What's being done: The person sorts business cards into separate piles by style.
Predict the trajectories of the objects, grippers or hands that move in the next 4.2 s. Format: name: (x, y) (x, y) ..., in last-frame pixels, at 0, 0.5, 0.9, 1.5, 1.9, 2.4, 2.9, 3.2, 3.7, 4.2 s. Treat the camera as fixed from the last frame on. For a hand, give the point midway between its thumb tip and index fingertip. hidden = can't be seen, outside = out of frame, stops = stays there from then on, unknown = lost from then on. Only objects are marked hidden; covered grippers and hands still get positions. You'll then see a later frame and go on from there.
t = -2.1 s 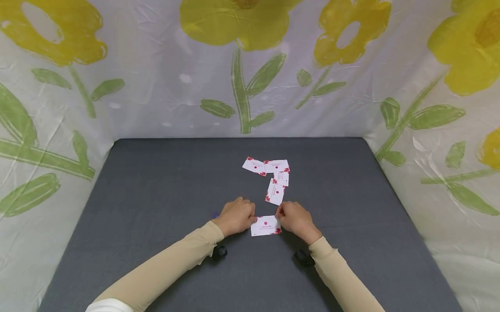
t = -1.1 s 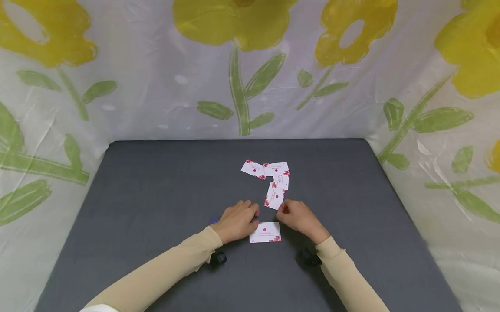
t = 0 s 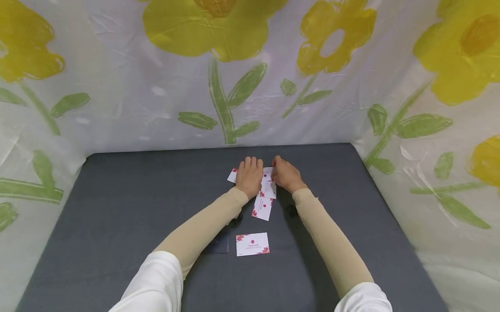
white business card with red flowers: (267, 174) (261, 176) (259, 201) (255, 240) stops
left hand: (254, 172) (246, 171) (240, 196) (234, 233) (235, 235) (234, 236) (236, 234) (239, 233) (235, 190) (229, 167)
right hand: (270, 170) (269, 168) (267, 192) (262, 230) (261, 233) (262, 233) (261, 236) (261, 235) (252, 188) (243, 172)

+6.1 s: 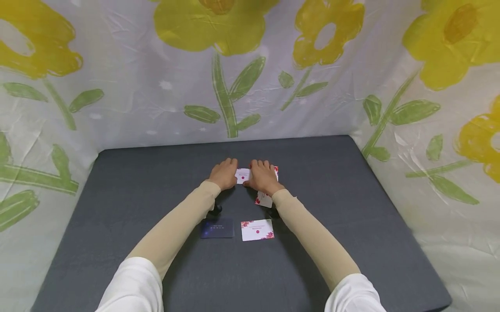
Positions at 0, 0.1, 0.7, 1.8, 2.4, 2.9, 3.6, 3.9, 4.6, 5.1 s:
white business card with red flowers: (243, 176) (244, 177) (251, 178) (258, 226) (257, 229) stops
white floral business card with lines of text: (276, 172) (276, 172) (276, 172) (276, 172) (276, 172) (276, 172) (270, 173) (268, 171) (266, 170) (263, 171)
left hand: (231, 173) (231, 173) (237, 176) (241, 222) (240, 222) (242, 219) (248, 179) (250, 176) stops
right hand: (242, 176) (244, 173) (255, 170) (265, 217) (264, 220) (263, 218) (268, 174) (265, 176) (265, 174) (262, 175)

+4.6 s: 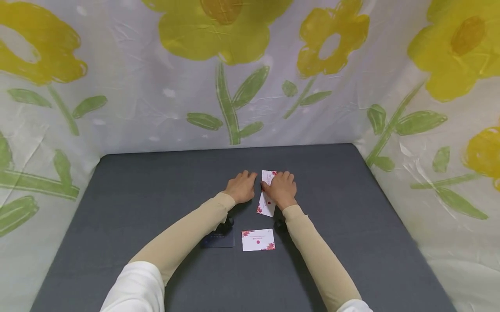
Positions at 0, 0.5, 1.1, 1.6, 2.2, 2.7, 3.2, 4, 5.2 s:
white floral business card with lines of text: (268, 179) (266, 180) (266, 182) (267, 182) (267, 182) (266, 182) (265, 184) (261, 235) (259, 240)
left hand: (250, 181) (252, 179) (258, 178) (258, 179) (257, 180) (254, 178) (252, 178) (241, 228) (240, 232)
right hand: (267, 182) (264, 182) (266, 183) (267, 184) (268, 185) (267, 181) (271, 178) (267, 225) (266, 231)

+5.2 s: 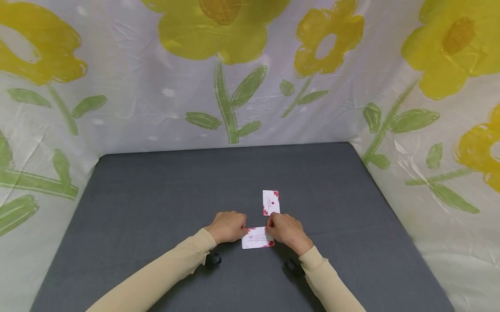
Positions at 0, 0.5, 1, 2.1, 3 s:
white business card with red flowers: (271, 202) (270, 202) (273, 204) (269, 200) (261, 186)
left hand: (239, 230) (257, 208) (271, 197) (260, 197) (250, 182)
right hand: (265, 229) (267, 223) (272, 203) (272, 204) (269, 181)

